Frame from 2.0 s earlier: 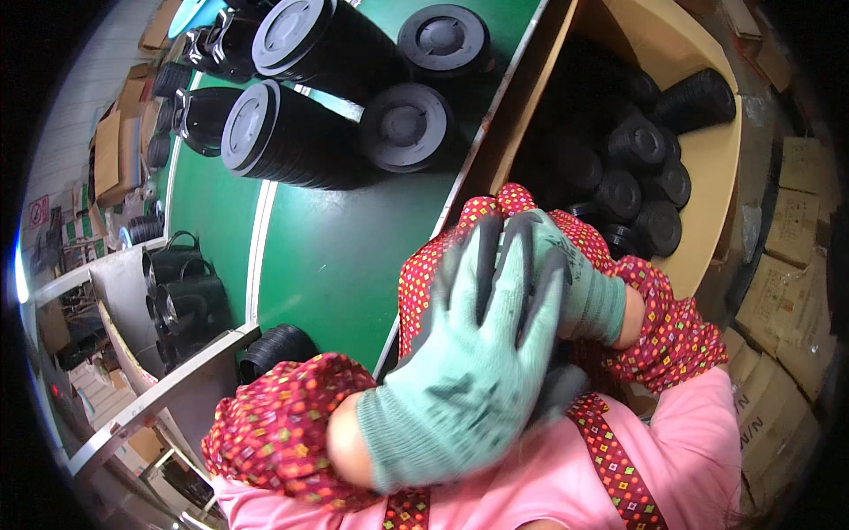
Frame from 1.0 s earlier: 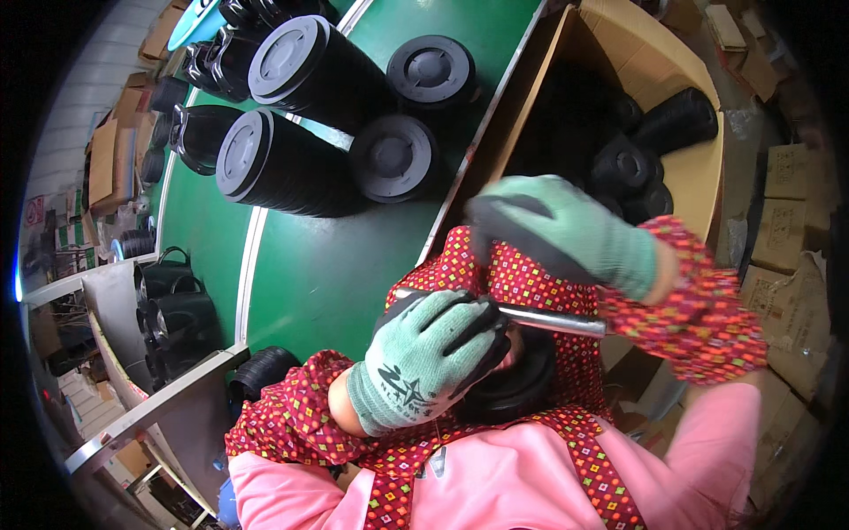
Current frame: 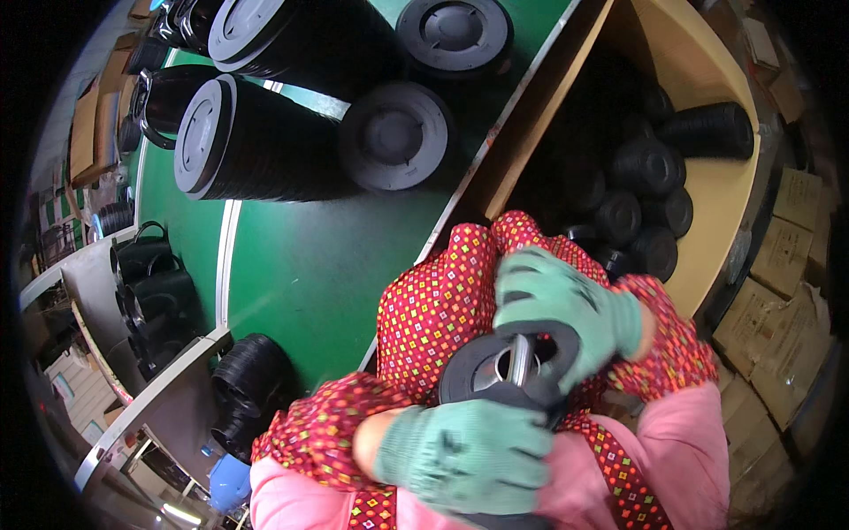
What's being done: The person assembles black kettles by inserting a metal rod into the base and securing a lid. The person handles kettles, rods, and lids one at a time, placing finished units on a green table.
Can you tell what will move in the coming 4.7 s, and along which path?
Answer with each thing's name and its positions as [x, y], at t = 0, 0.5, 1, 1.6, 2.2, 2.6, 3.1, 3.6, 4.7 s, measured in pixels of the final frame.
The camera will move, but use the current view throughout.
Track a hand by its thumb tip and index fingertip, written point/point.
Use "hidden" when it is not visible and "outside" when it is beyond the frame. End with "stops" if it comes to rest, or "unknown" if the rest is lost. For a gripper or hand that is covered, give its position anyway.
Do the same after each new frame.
metal T-handle wrench: [517, 364] [514, 361] [297, 297] [293, 320] stops
glossy black kettle: [467, 382] [467, 382] [499, 430] [497, 358] [159, 232] [155, 141] [162, 123] stops
glossy black kettle: [166, 299] [166, 299] [166, 299] [166, 299] [166, 299] [166, 299] [159, 285] [182, 358] [354, 367]
round black base lid: [394, 136] [394, 136] [394, 136] [394, 136] [394, 136] [394, 136] [394, 136] [394, 136] [407, 118]
left hand: [509, 517]/[510, 499] [415, 487]/[442, 465] [371, 293]/[364, 258] [421, 417]/[389, 354] [166, 264]/[177, 257] [160, 142]/[162, 147] [174, 269]/[154, 281] [240, 364]/[203, 356] [350, 354]/[372, 328]
right hand: [530, 392]/[503, 331] [525, 387]/[540, 331] [530, 432]/[519, 356] [633, 336]/[592, 262] [390, 302]/[378, 274] [384, 322]/[371, 306] [387, 312]/[378, 297] [275, 353]/[266, 240] [383, 153]/[386, 74]

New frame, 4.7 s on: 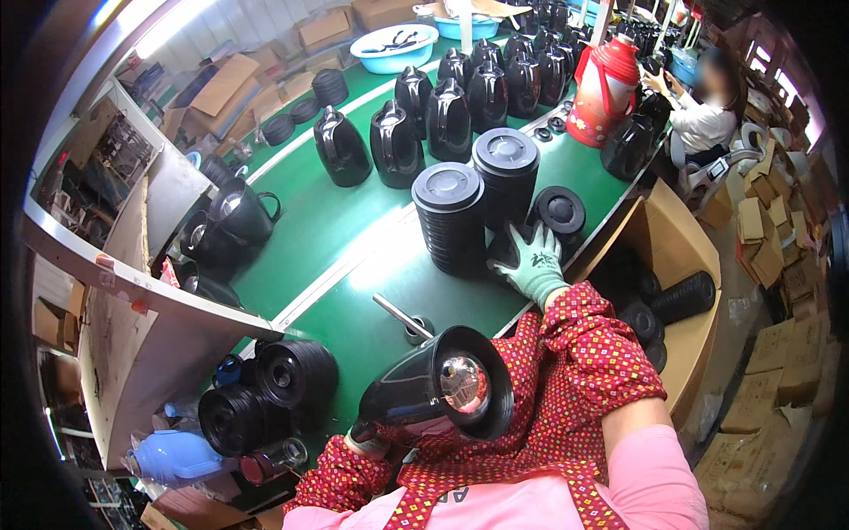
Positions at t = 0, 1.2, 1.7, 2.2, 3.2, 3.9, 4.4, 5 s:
glossy black kettle: [431, 388] [535, 410] [556, 419] [560, 423] [566, 416] [532, 451] [522, 410] [542, 420]
round black base lid: [517, 248] [614, 398] [632, 423] [624, 432] [638, 420] [596, 465] [590, 413] hidden
left hand: [436, 374]/[459, 362] [476, 386]/[471, 353] [490, 389]/[486, 353] [492, 390]/[490, 364] [496, 392]/[503, 364] [538, 431]/[552, 393] [479, 376]/[480, 362] [507, 471]/[548, 412]
right hand: [490, 265]/[510, 220] [627, 375]/[581, 362] [653, 398]/[596, 362] [639, 450]/[613, 381] [627, 443]/[629, 369] [559, 521]/[576, 463] [588, 420]/[599, 391] [558, 460]/[543, 427]

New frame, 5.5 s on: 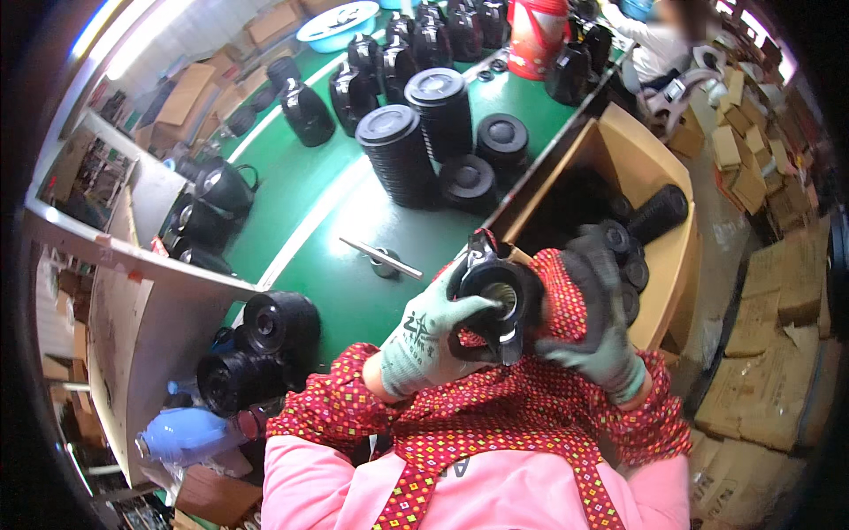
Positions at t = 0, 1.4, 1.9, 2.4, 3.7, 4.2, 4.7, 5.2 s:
metal T-handle wrench: [383, 260] [477, 229] [507, 243] [539, 258] [541, 243] [549, 232] [527, 237] [539, 239]
glossy black kettle: [500, 299] [540, 270] stops
left hand: [501, 350]/[502, 304] [445, 250]/[465, 208] [581, 303]/[587, 283] [514, 280]/[519, 293] [514, 270]/[532, 231] [533, 268]/[556, 239] [598, 310]/[602, 294] [590, 329]/[587, 320]
right hand: [542, 337]/[565, 256] [500, 233]/[484, 200] [512, 257]/[501, 259] [530, 281]/[529, 260] [555, 272]/[550, 251] [484, 246]/[465, 244] [509, 249]/[499, 259] [527, 277]/[529, 273]

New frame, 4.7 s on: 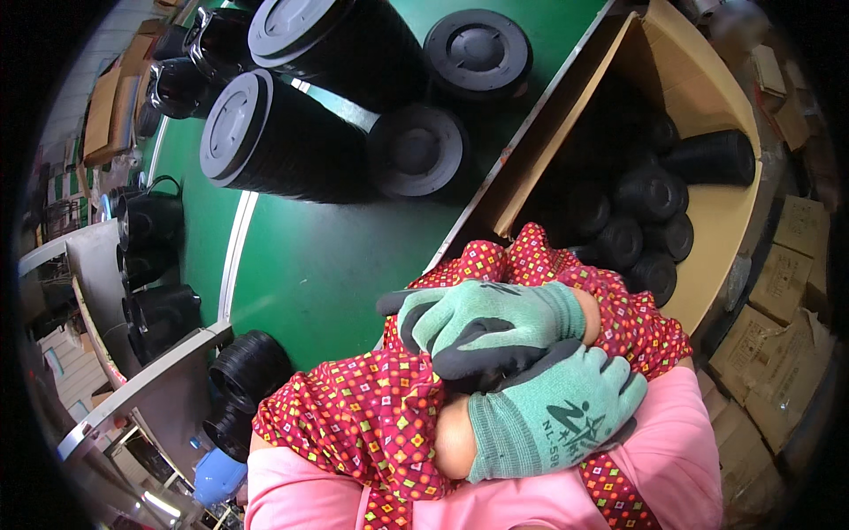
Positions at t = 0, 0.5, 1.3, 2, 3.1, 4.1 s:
metal T-handle wrench: [494, 378] [520, 372] [327, 288] [317, 272] stops
glossy black kettle: [499, 460] [499, 460] [498, 442] [309, 339] [199, 132] [199, 132]
glossy black kettle: [151, 217] [151, 217] [151, 217] [151, 217] [151, 216] [310, 463]
round black base lid: [492, 413] [492, 413] [510, 387] hidden hidden hidden
left hand: [600, 418]/[617, 385] [556, 507]/[561, 486] [388, 264]/[383, 229] [281, 407]/[291, 372] [166, 209]/[145, 214] [273, 339]/[270, 307]
right hand: [463, 381]/[453, 370] [509, 350]/[516, 332] [525, 421]/[537, 352] [380, 272]/[352, 272] [379, 321]/[366, 300] [358, 471]/[345, 391]

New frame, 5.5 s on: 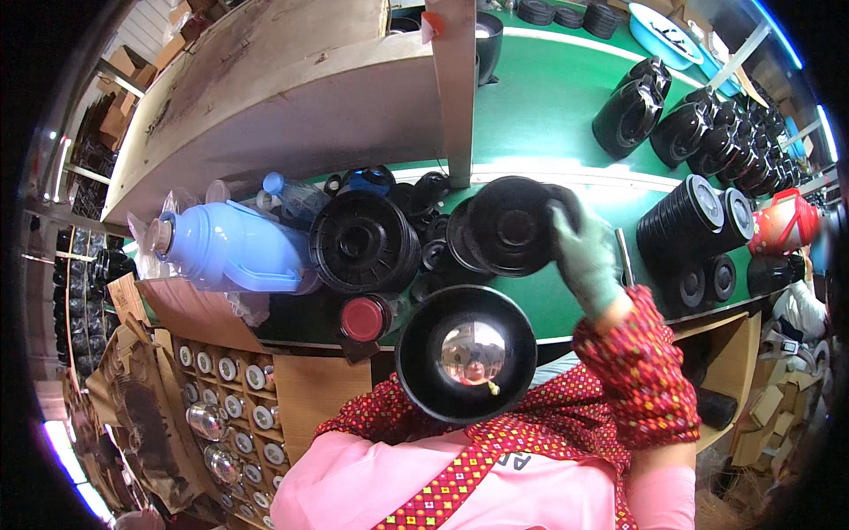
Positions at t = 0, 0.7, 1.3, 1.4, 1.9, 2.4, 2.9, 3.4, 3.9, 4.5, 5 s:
glossy black kettle: [466, 355] [633, 333] [647, 391] [641, 398] [689, 422] [677, 415] [705, 456] [699, 445] [685, 442] [692, 475] [681, 448]
round black base lid: [515, 227] [610, 408] [695, 428] [698, 426] [695, 443] [672, 438] [691, 476] [681, 464] [666, 448] [673, 489] [710, 465]
left hand: [485, 334]/[508, 315] [622, 358]/[642, 332] [611, 368]/[621, 349] [606, 370]/[614, 352] [617, 381]/[624, 360] [656, 355]/[657, 341] [664, 386]/[667, 372] [659, 397]/[675, 373] [660, 394]/[683, 381] [659, 440]/[667, 421] [613, 420]/[620, 410]
right hand: [548, 209]/[545, 199] [648, 406]/[630, 377] [703, 446]/[705, 394] [681, 453]/[713, 399] [658, 476]/[709, 410] [698, 463]/[715, 400] [690, 477]/[711, 417] [701, 440]/[692, 398] [685, 429]/[681, 395] [627, 518]/[677, 491] [695, 479]/[715, 426]

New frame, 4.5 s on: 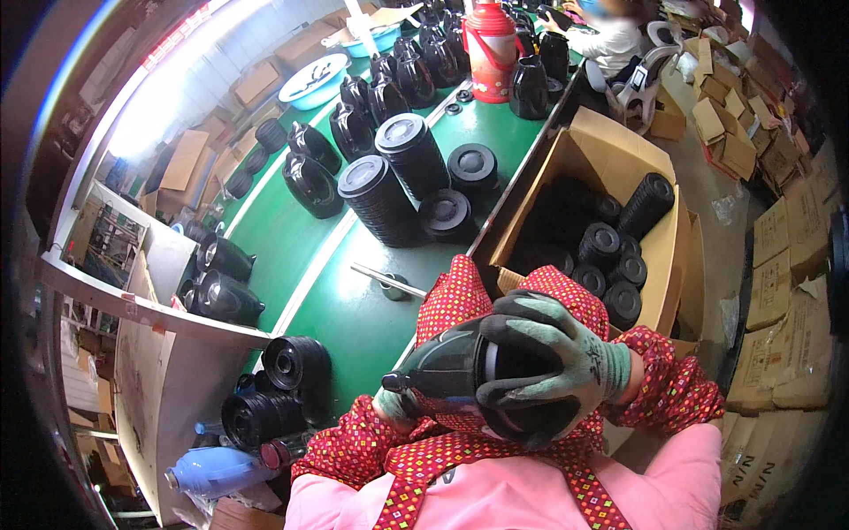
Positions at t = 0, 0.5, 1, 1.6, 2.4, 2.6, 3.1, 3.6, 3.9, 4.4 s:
metal T-handle wrench: [393, 284] [393, 284] [393, 284] [390, 284] [449, 276] [460, 274] [509, 268] [503, 293] [503, 276] [514, 268]
glossy black kettle: [458, 371] [499, 337] [511, 337] [484, 301] [492, 287] [494, 285] [498, 276] stops
round black base lid: [524, 378] [559, 304] [523, 284] [491, 300] [496, 303] stops
left hand: [486, 352]/[502, 322] [491, 364]/[499, 348] [423, 356]/[427, 329] [370, 298]/[382, 273] [516, 297]/[531, 264] [518, 309]/[533, 280] [486, 260]/[498, 252] [486, 290]/[493, 279] [499, 270]/[504, 242] [497, 294]/[511, 271]
right hand: [526, 439]/[486, 391] [553, 337]/[532, 270] [519, 303]/[509, 293] [511, 275]/[493, 279] [498, 267]/[492, 279] [504, 273]/[493, 281] [512, 304]/[499, 270] [510, 295]/[514, 259] [520, 271]/[516, 263] [468, 257]/[453, 265]

